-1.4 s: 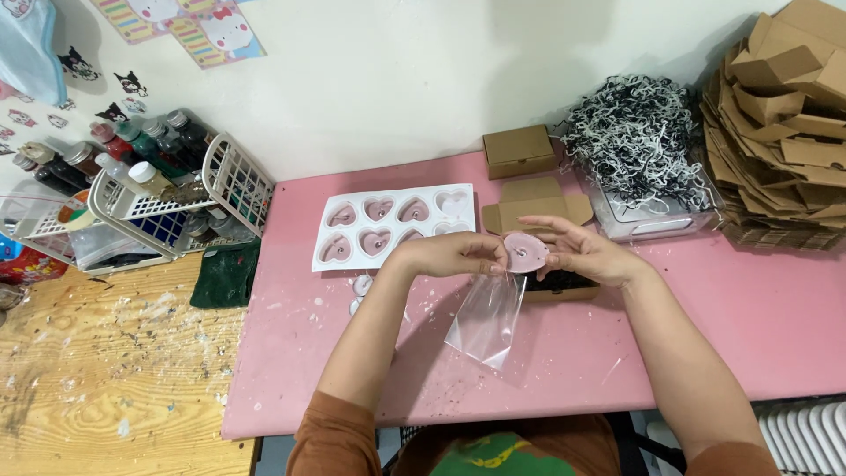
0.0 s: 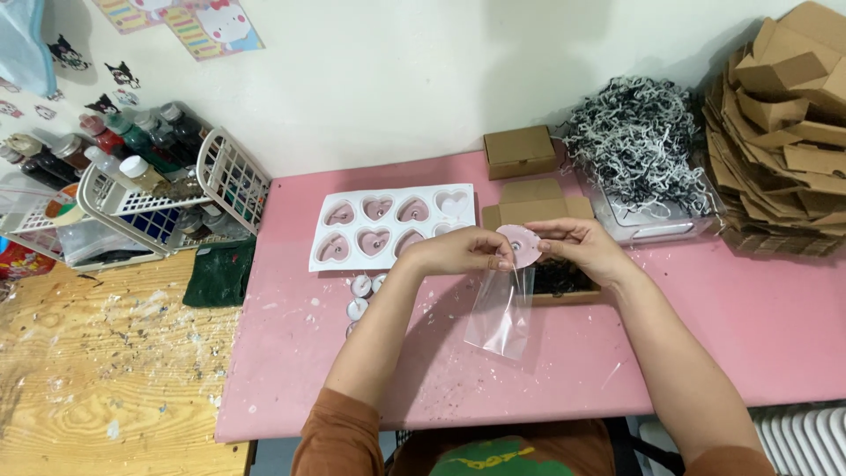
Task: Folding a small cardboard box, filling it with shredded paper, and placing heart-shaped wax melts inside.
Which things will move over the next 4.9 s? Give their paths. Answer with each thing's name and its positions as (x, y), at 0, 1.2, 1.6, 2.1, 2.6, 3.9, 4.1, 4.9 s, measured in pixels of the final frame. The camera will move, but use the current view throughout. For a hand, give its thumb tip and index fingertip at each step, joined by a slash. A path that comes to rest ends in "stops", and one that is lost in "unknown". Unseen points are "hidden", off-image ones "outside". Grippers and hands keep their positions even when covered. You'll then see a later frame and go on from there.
pink heart-shaped wax melt: (521, 246) (517, 275) (513, 275) (501, 274) (504, 263) (525, 217) (535, 224) (541, 252)
clear plastic bag: (501, 309) (485, 303) (487, 301) (484, 292) (491, 282) (530, 222) (539, 226) (544, 252)
left hand: (509, 270)/(510, 270) (509, 276)/(508, 270) (512, 268)/(509, 265) (510, 259)/(510, 255) (514, 246)/(509, 241) (500, 198)/(495, 197) (495, 213)/(491, 197) (509, 241)/(511, 242)
right hand: (541, 247)/(527, 229) (531, 260)/(521, 251) (530, 252)/(524, 247) (531, 247)/(518, 248) (530, 246)/(519, 243) (558, 238)/(548, 233) (571, 227)/(566, 222) (584, 242)/(584, 231)

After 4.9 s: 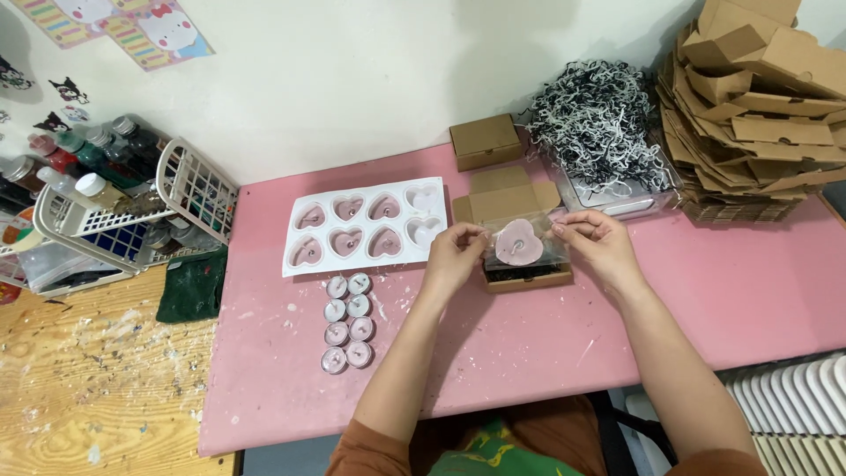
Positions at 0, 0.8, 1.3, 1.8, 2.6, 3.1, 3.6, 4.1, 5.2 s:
pink heart-shaped wax melt: (518, 243) (513, 259) (512, 258) (513, 258) (513, 267) (508, 248) (508, 252) hidden hidden
clear plastic bag: (521, 243) (525, 259) (524, 258) (524, 259) (526, 267) (521, 249) (521, 255) hidden hidden
left hand: (486, 236)/(488, 236) (491, 258)/(473, 249) (512, 292)/(479, 230) (505, 293)/(479, 235) (515, 293)/(467, 234) (509, 275)/(466, 222) (511, 276)/(470, 229) (506, 274)/(467, 231) (487, 256)/(466, 232)
right hand: (560, 230)/(559, 219) (548, 250)/(555, 241) (570, 227)/(561, 229) (561, 233)/(556, 230) (551, 238)/(556, 216) (565, 227)/(548, 215) (563, 230)/(557, 208) (551, 239)/(544, 212) (542, 250)/(551, 214)

